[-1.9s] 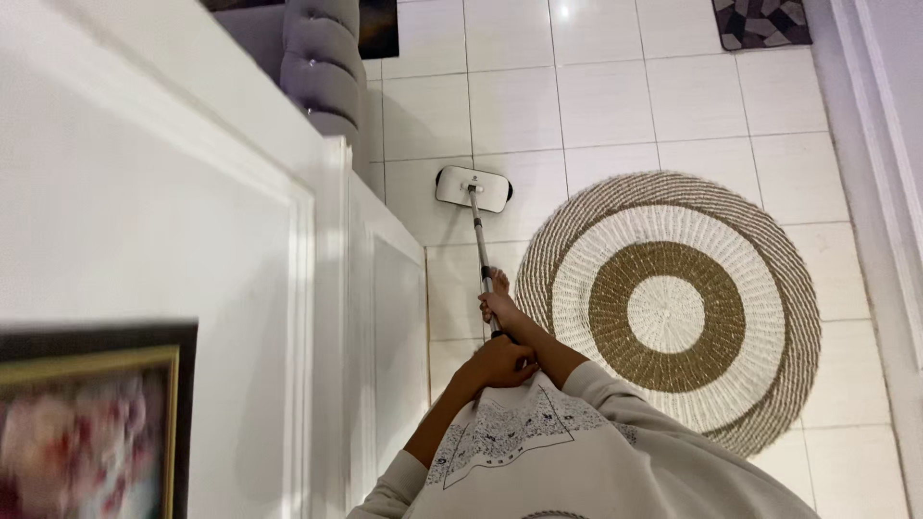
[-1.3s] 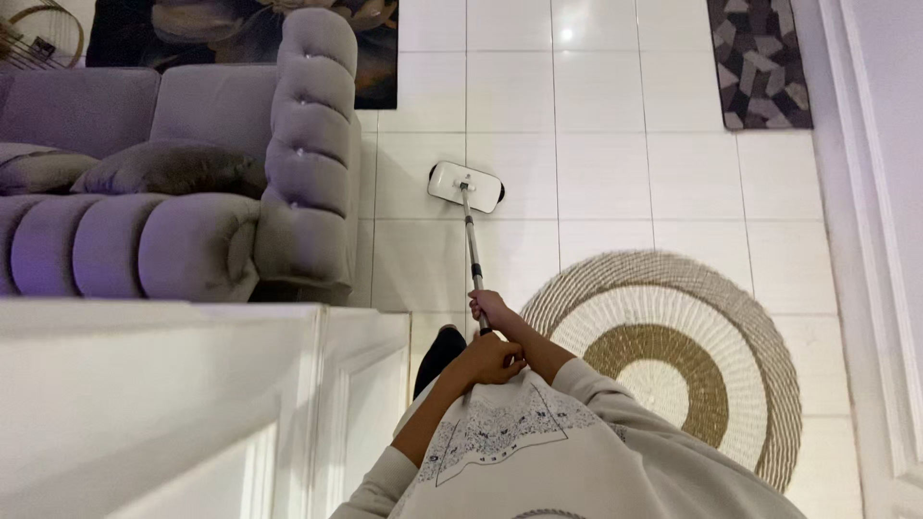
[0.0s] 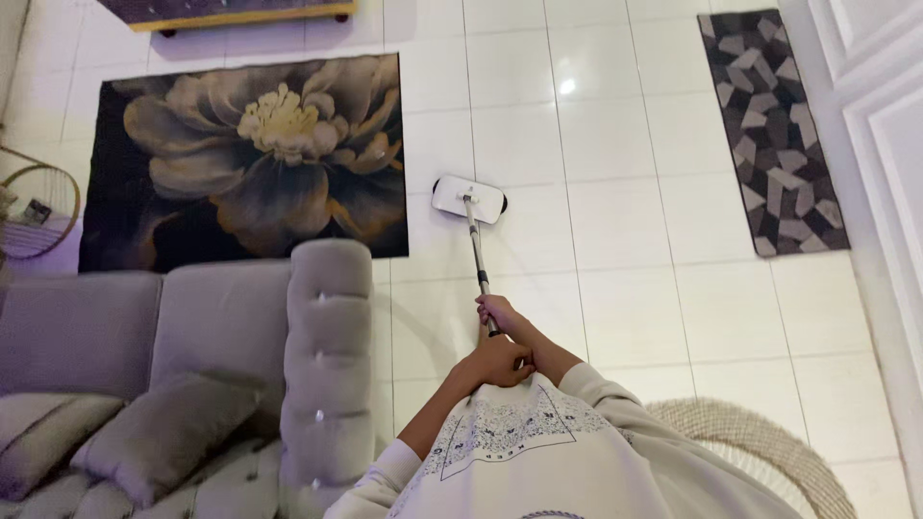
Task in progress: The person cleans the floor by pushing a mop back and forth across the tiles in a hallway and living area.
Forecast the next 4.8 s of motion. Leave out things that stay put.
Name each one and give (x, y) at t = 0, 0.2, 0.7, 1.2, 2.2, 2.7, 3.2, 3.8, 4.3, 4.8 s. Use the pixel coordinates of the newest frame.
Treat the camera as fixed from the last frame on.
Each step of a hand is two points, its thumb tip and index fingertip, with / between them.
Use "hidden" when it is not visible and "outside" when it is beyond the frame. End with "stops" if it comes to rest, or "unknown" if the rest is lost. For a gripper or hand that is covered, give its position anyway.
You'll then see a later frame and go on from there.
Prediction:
white flat mop with metal handle: (469, 200) (470, 154) (464, 74) outside outside outside outside outside outside outside
left hand: (531, 369)/(526, 367) (532, 313)/(526, 314) (528, 216)/(523, 218) (490, 112)/(487, 116) outside outside outside outside outside outside
right hand: (474, 295)/(479, 299) (479, 252)/(480, 256) (474, 175)/(478, 178) (450, 94)/(455, 96) outside outside outside outside outside outside

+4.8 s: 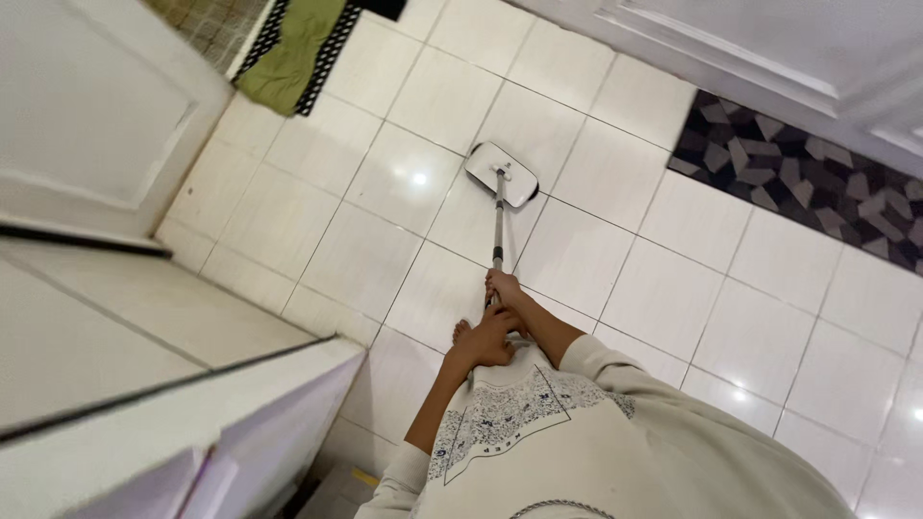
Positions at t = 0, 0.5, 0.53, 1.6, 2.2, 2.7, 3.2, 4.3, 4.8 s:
white flat mop with metal handle: (500, 174) (548, 72) (551, 64) (677, 15) (726, 79) (833, 130) outside outside outside
left hand: (507, 354)/(520, 340) (528, 219)/(514, 196) (528, 212)/(511, 192) (509, 45)/(550, 21) (576, 21)/(600, 26) (670, 91)/(689, 88) (743, 115)/(758, 110) (835, 95)/(855, 111) (880, 112)/(874, 116)
right hand: (484, 270)/(485, 276) (506, 168)/(507, 173) (509, 161)/(510, 166) (563, 52)/(558, 54) (610, 71)/(601, 71) (712, 114)/(704, 117) (742, 172)/(724, 171) (814, 152)/(803, 156) outside

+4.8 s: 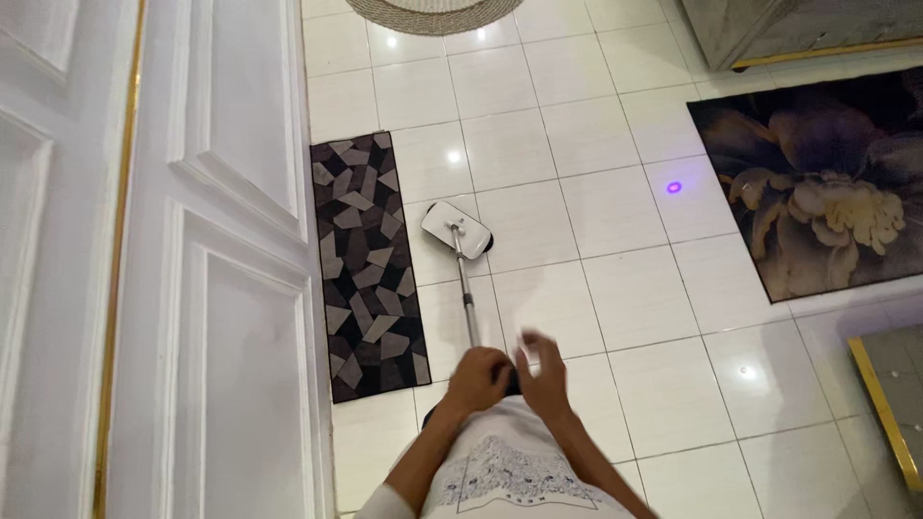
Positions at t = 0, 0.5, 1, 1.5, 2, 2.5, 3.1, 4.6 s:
left hand: (509, 372)/(509, 370) (468, 364)/(470, 345) (552, 324)/(556, 301) (497, 189)/(492, 169) (623, 272)/(634, 254) (626, 332)/(637, 317) (557, 304)/(555, 284) (483, 350)/(477, 330)
right hand: (517, 349)/(525, 332) (448, 187)/(479, 123) (661, 305)/(726, 280) (529, 241)/(566, 210) (718, 328)/(768, 320) (756, 358)/(802, 343) (628, 277)/(642, 243) (532, 289)/(500, 259)

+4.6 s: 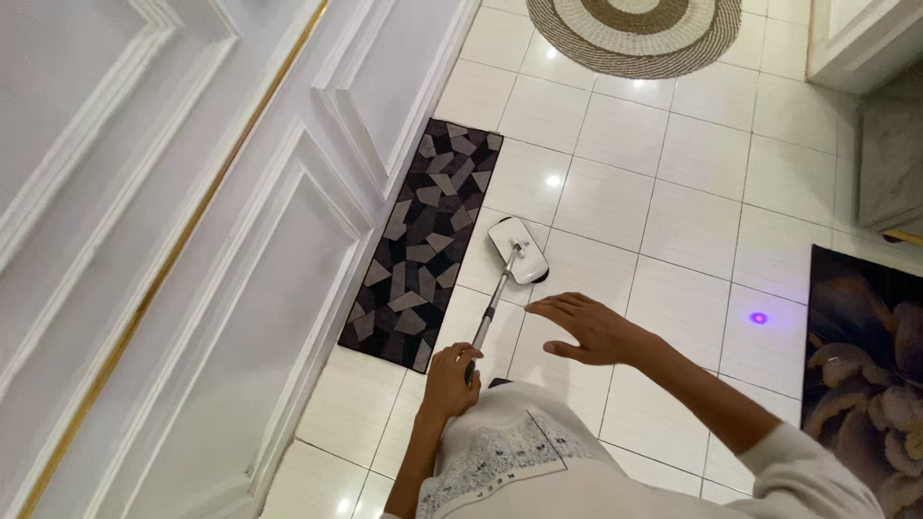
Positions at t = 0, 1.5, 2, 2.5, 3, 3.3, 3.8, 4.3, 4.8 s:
white flat mop with metal handle: (516, 251) (554, 247) (568, 171) (659, 109) (746, 54) (780, 7) outside outside outside
left hand: (475, 373)/(479, 354) (574, 361)/(568, 343) (579, 298)/(554, 267) (621, 222)/(603, 198) (692, 148)/(676, 124) (717, 87)/(707, 83) (786, 14)/(783, 19) outside outside
right hand: (543, 347)/(530, 305) (532, 323)/(523, 339) (541, 267)/(539, 275) (604, 199)/(638, 203) (671, 126)/(668, 132) (705, 77)/(700, 82) (746, 31)/(746, 34) outside outside

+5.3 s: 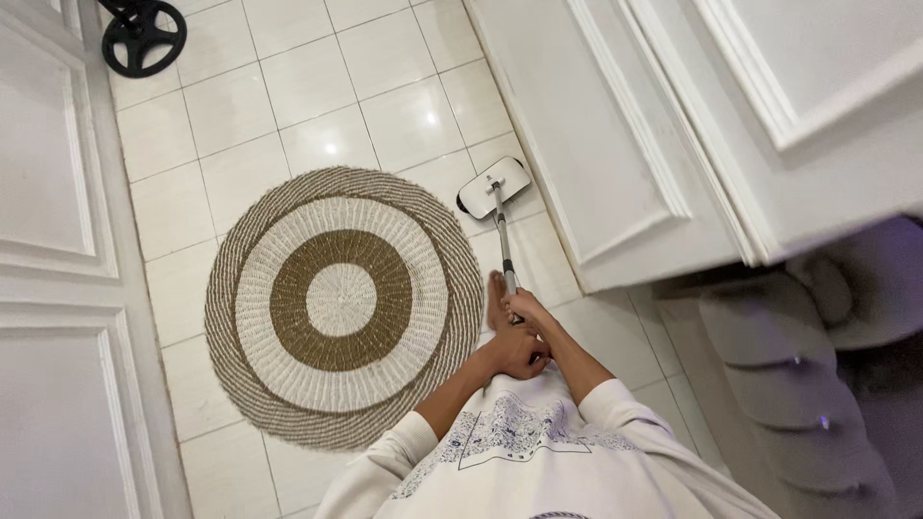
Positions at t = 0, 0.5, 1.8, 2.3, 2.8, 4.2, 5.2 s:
white flat mop with metal handle: (495, 187) (451, 66) outside outside outside outside outside
left hand: (540, 362)/(540, 361) (519, 201)/(519, 203) outside outside outside outside outside
right hand: (500, 297)/(500, 298) (471, 174)/(476, 178) outside outside outside outside outside

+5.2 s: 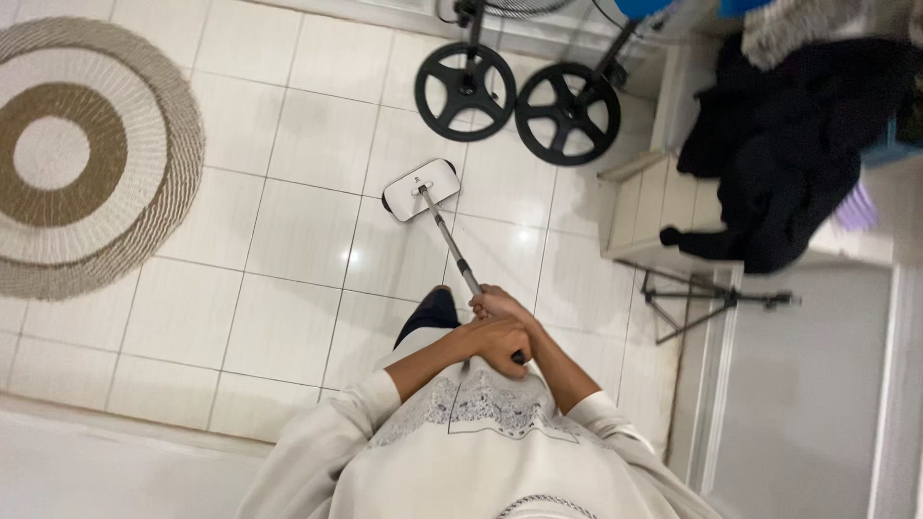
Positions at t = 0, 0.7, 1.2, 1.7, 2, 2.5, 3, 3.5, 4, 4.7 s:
white flat mop with metal handle: (421, 190) (347, 97) (263, 57) (150, 103) (113, 177) (8, 273) outside outside outside outside
left hand: (519, 372)/(504, 361) (449, 239)/(435, 236) (378, 158)/(370, 166) (291, 39)/(288, 61) (260, 70)/(264, 84) (162, 157)/(168, 167) (73, 240)/(75, 244) outside outside outside
right hand: (472, 302)/(472, 302) (408, 200)/(415, 196) (356, 158)/(361, 163) (292, 124)/(302, 119) (261, 148)/(264, 148) (169, 230)/(171, 231) (81, 294)/(82, 286) outside outside outside

